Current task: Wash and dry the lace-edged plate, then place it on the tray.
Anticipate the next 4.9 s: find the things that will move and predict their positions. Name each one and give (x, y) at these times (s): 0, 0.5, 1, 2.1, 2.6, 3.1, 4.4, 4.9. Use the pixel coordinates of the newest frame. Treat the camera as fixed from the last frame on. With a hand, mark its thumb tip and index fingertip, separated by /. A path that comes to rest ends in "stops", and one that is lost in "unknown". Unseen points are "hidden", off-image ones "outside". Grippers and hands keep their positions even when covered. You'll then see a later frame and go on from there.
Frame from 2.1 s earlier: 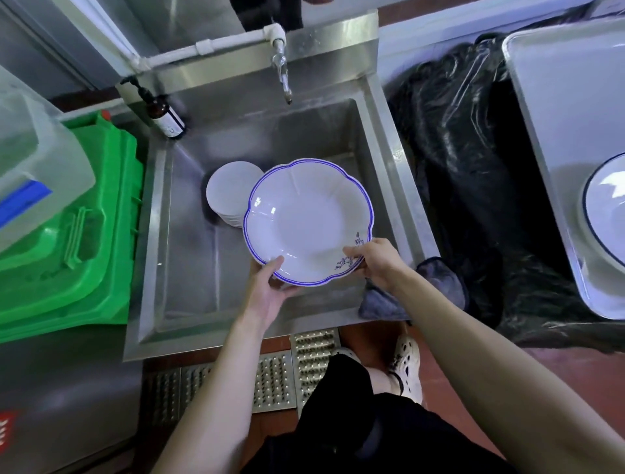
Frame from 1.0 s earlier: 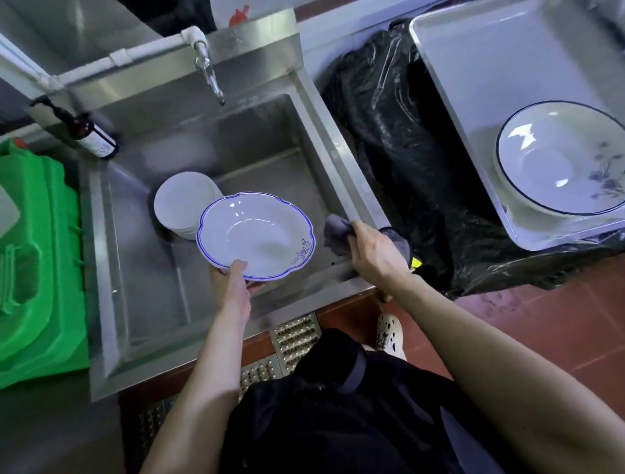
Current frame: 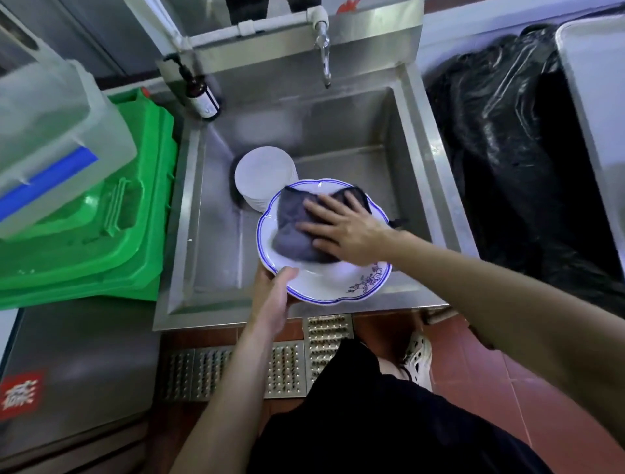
blue-rimmed scalloped plate: (324, 241) (335, 246) (318, 234) (286, 294) (295, 294) (296, 291) (288, 289) (287, 281)
dark gray cloth: (315, 223) (324, 188) (329, 264) (295, 268) (272, 281) (256, 270) (298, 313) (286, 232)
left hand: (300, 272)/(297, 254) (305, 276)/(299, 256) (289, 260)/(284, 245) (268, 328)/(260, 314) (274, 327)/(268, 317) (274, 327)/(244, 305) (259, 306)/(242, 301) (264, 314)/(231, 276)
right hand: (316, 242)/(300, 225) (325, 207)/(307, 179) (342, 280)/(324, 265) (297, 288)/(284, 275) (275, 302)/(257, 288) (257, 300)/(238, 276) (297, 336)/(293, 328) (295, 254)/(281, 223)

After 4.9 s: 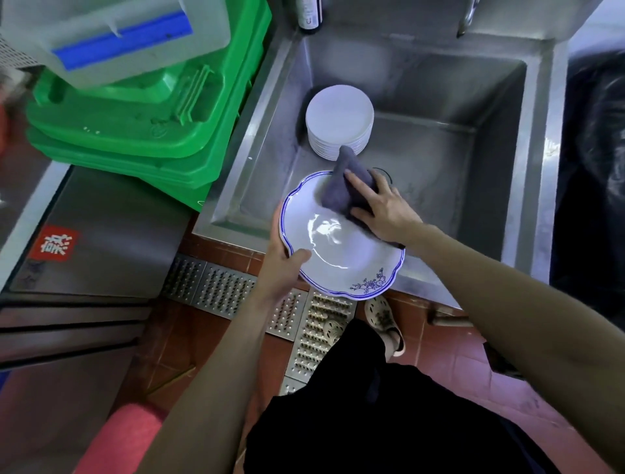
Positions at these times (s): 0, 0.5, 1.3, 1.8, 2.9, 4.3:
blue-rimmed scalloped plate: (342, 236) (318, 165) (339, 209) (331, 205) (345, 146) (377, 171)
dark gray cloth: (352, 186) (382, 173) (330, 154) (363, 185) (370, 150) (443, 212)
left hand: (310, 259)/(288, 210) (291, 156)/(275, 144) (293, 224)/(285, 162) (297, 217)/(283, 156) (318, 187)/(345, 123) (352, 173)/(319, 145)
right hand: (354, 212)/(351, 175) (381, 159)/(381, 166) (324, 160)/(324, 120) (352, 182)/(368, 157) (391, 126)/(390, 107) (443, 208)/(436, 187)

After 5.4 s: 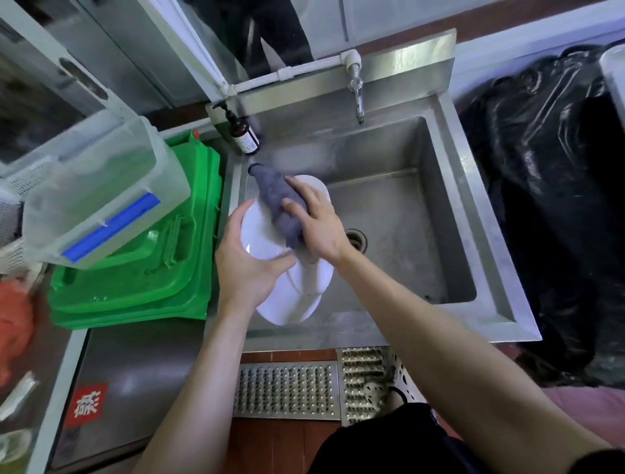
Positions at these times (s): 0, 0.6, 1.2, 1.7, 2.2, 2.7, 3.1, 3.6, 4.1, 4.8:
blue-rimmed scalloped plate: (286, 258) (288, 237) (293, 237) (286, 221) (275, 222) (254, 217) (254, 216) (263, 242) (273, 253) (314, 229)
dark gray cloth: (283, 203) (316, 204) (298, 193) (322, 208) (296, 205) (303, 230) (284, 218) (282, 201) (310, 218) (350, 274)
left hand: (291, 256)/(257, 204) (302, 247)/(273, 187) (308, 246)/(277, 190) (296, 234)/(262, 177) (275, 219)/(235, 172) (254, 207)/(212, 181) (260, 208)/(217, 176) (259, 226)/(221, 196) (269, 244)/(247, 198) (321, 245)/(267, 201)
right hand: (279, 203)/(285, 180) (307, 175)/(299, 181) (287, 197)/(294, 169) (318, 198)/(320, 191) (292, 206)/(295, 179) (297, 237)/(307, 214) (279, 212)/(283, 193) (265, 209)/(277, 199) (295, 193)/(298, 182) (365, 211)/(339, 226)

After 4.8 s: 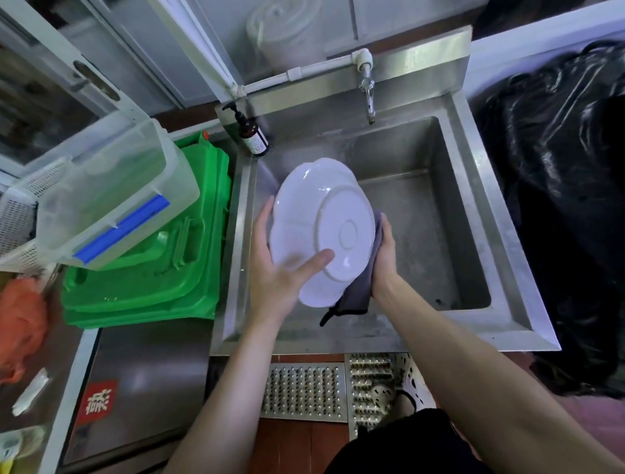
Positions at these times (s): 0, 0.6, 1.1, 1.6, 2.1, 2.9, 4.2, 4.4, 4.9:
blue-rimmed scalloped plate: (323, 233) (286, 233) (286, 246) (299, 258) (316, 265) (300, 250) (313, 200) (341, 210) (360, 230)
dark gray cloth: (359, 279) (355, 243) (310, 183) (380, 214) (397, 191) (318, 196) (366, 218) (394, 206) (416, 223)
left hand: (331, 251)/(276, 205) (291, 240)/(241, 197) (292, 252)/(249, 205) (307, 266)/(277, 218) (328, 269)/(297, 221) (308, 252)/(275, 205) (314, 235)/(350, 203) (364, 252)/(348, 196) (320, 233)/(301, 212)
right hand: (375, 214)/(349, 229) (359, 221)/(355, 221) (314, 190)/(315, 195) (373, 196)/(388, 205) (392, 160)/(409, 165) (311, 206)/(311, 186) (365, 199)/(362, 176) (389, 210)/(402, 192) (411, 225)/(410, 214)

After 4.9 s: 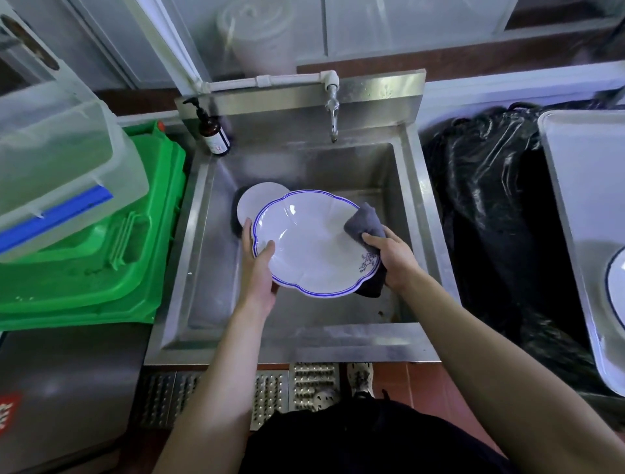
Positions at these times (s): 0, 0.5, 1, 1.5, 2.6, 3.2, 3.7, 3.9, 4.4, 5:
blue-rimmed scalloped plate: (315, 243) (318, 228) (301, 234) (303, 242) (381, 306) outside outside outside outside outside
dark gray cloth: (367, 239) (307, 230) (320, 252) (332, 269) (441, 338) (418, 331) stops
left hand: (276, 244)/(259, 220) (271, 223)/(258, 207) (260, 226)/(249, 216) (267, 238)/(250, 225) (328, 320)/(334, 303) (599, 247)/(581, 228) (597, 296)/(597, 288) (592, 300)/(586, 293) (589, 302)/(565, 281) (603, 294)/(579, 280)
right hand: (362, 242)/(362, 232) (302, 249)/(284, 223) (326, 266)/(297, 247) (344, 277)/(318, 269) (480, 302)/(460, 295) outside outside outside outside outside

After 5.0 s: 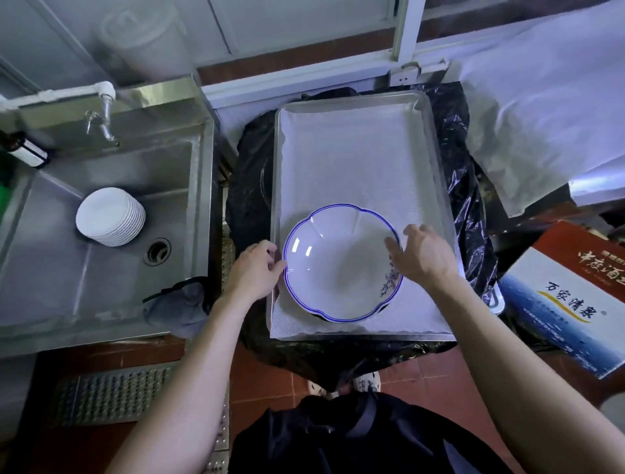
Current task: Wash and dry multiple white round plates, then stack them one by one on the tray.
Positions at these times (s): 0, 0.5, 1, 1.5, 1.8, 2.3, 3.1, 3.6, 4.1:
small white round plate: (103, 212) (103, 212) (103, 212) (103, 212) (109, 215) (48, 183) outside outside (5, 180)
left hand: (284, 259)/(276, 250) (123, 269)/(120, 257) (51, 268)/(51, 260) (83, 227)/(81, 231) (93, 232)/(85, 234) (32, 207)/(21, 209) outside outside outside
right hand: (390, 237)/(408, 236) (190, 234)/(198, 220) (96, 246)/(110, 248) (124, 206)/(143, 204) (133, 207)/(144, 204) (83, 179)/(86, 180) outside outside (82, 200)/(96, 190)

